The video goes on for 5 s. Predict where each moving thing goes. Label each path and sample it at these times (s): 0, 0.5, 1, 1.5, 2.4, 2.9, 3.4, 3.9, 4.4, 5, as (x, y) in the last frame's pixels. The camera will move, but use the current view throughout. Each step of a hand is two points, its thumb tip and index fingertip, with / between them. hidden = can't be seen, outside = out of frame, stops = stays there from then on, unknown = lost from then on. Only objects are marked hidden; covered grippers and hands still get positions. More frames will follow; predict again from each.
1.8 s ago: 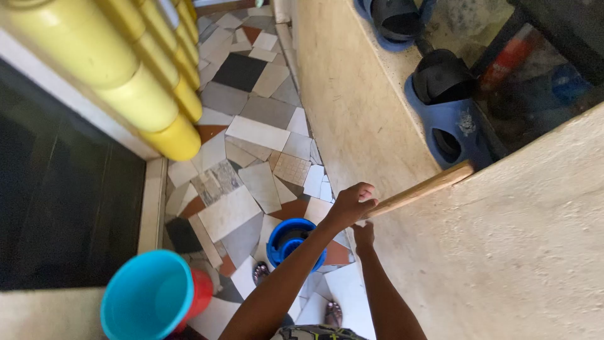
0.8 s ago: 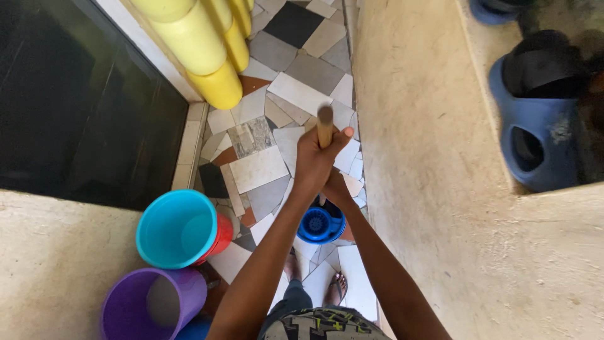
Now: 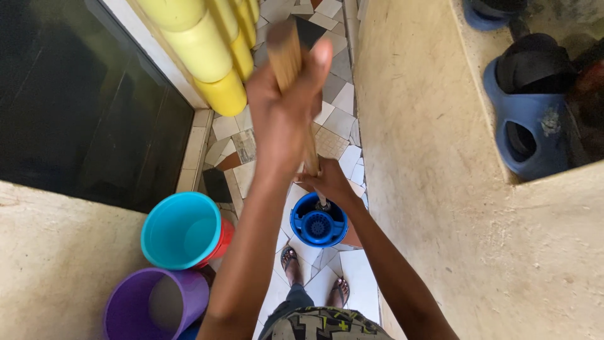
string mop with wooden handle: (311, 161) (361, 189) (388, 206) (359, 190) (383, 146) (369, 120) (309, 15) outside outside outside
left hand: (323, 53)/(315, 89) (426, 101)/(379, 45) (392, 164)/(373, 121) (368, 202)/(356, 195) (375, 174)/(371, 174) (372, 145)/(367, 151) (327, 53)/(325, 61) outside outside outside
right hand: (296, 179)/(305, 177) (368, 106)/(371, 122) (411, 109)/(410, 119) (374, 141)/(375, 135) (441, 38)/(432, 68) (384, 38)/(398, 52) outside outside outside outside

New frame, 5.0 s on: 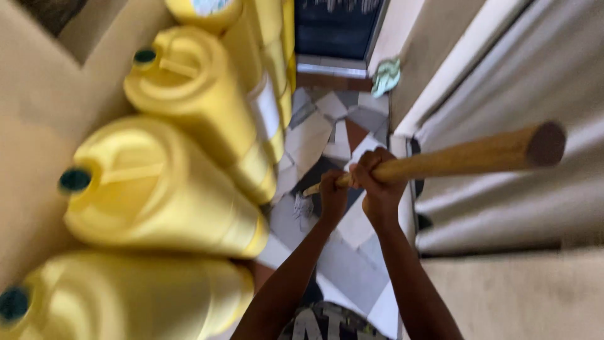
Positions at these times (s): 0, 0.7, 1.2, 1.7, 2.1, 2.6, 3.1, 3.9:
string mop with wooden handle: (344, 180) (354, 66) (358, 30) (337, 5) (349, 6) outside outside outside
left hand: (344, 180)/(345, 177) (359, 61)/(363, 42) outside/(380, 7) outside outside outside outside outside
right hand: (355, 167)/(368, 172) (359, 81)/(357, 84) (344, 55)/(339, 60) (333, 43)/(334, 40) (348, 53)/(349, 51) (338, 21)/(334, 25) (297, 27)/(297, 26) (305, 30)/(304, 30)

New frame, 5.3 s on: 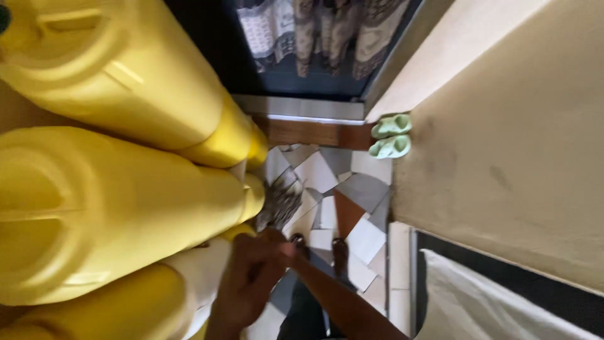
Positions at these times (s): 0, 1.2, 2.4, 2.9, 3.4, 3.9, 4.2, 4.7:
string mop with wooden handle: (271, 229) (337, 267) outside (225, 327) (262, 331) outside outside outside
left hand: (288, 258)/(278, 271) outside outside outside outside outside outside outside
right hand: (258, 245)/(259, 244) (322, 243)/(324, 242) (215, 295)/(218, 294) (240, 277)/(243, 270) (279, 289)/(285, 285) outside (307, 330)/(316, 333) (271, 318)/(280, 312)

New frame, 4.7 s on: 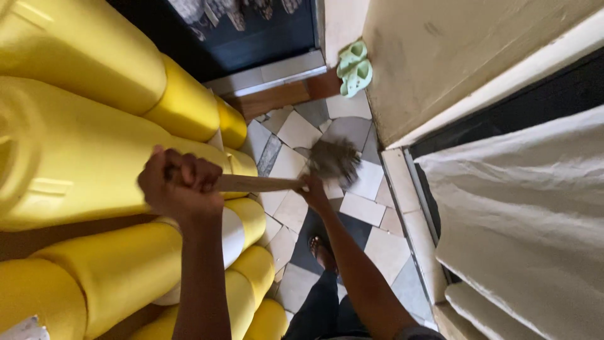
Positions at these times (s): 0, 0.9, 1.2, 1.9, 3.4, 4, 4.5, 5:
string mop with wooden handle: (288, 184) (307, 169) (277, 176) (262, 250) (274, 307) (300, 215) (315, 313) (258, 237)
left hand: (161, 153)/(179, 179) (314, 216)/(286, 228) (251, 210)/(254, 236) (179, 319)/(195, 303) outside (264, 290)/(279, 306) unknown
right hand: (294, 190)/(300, 182) (303, 163)/(308, 161) (283, 175)/(284, 168) (287, 239)/(291, 233) (310, 286)/(309, 284) (316, 202)/(316, 192) (316, 315)/(315, 310) (279, 214)/(270, 206)

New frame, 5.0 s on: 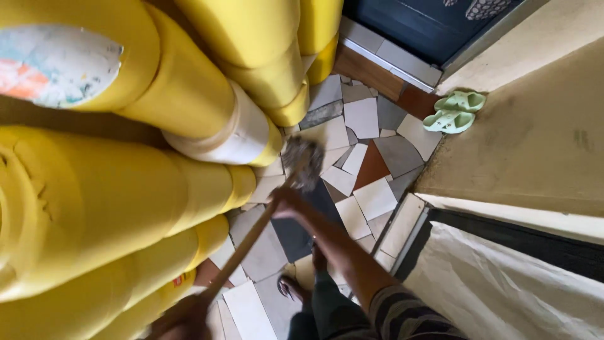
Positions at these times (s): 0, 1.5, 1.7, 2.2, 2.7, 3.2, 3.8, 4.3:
string mop with wooden handle: (265, 217) (290, 242) (340, 188) (352, 227) (311, 300) (333, 252) (299, 260) (281, 320)
left hand: (239, 318)/(244, 303) outside (335, 246)/(332, 264) (379, 206)/(364, 236) (345, 279)/(332, 298) outside (302, 225)/(285, 236) outside
right hand: (289, 204)/(287, 189) (290, 222)/(283, 221) (329, 171)/(327, 172) (332, 214)/(338, 215) (296, 284)/(299, 284) (325, 207)/(330, 209) (286, 243)/(292, 243) (269, 279)/(270, 280)

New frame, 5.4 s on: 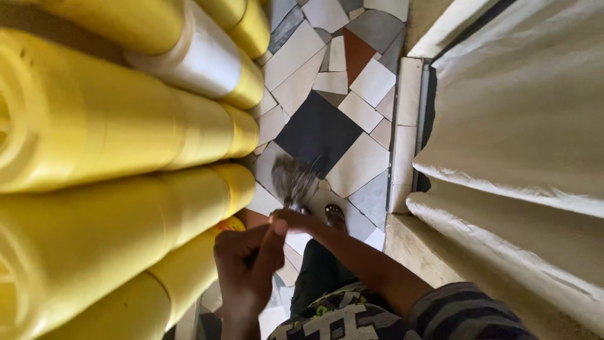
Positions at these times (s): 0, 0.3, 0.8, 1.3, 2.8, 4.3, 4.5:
string mop with wooden handle: (283, 215) (269, 234) (313, 157) (291, 243) (303, 228) (250, 312) (248, 332)
left hand: (277, 226)/(273, 264) (213, 261)/(232, 282) (267, 230)/(279, 244) outside (223, 185)/(219, 209) outside outside
right hand: (273, 232)/(271, 226) (281, 229)/(278, 229) (319, 154)/(322, 146) (285, 236)/(294, 233) (309, 229)/(315, 227) (260, 292)/(257, 292) (270, 305)/(265, 301)

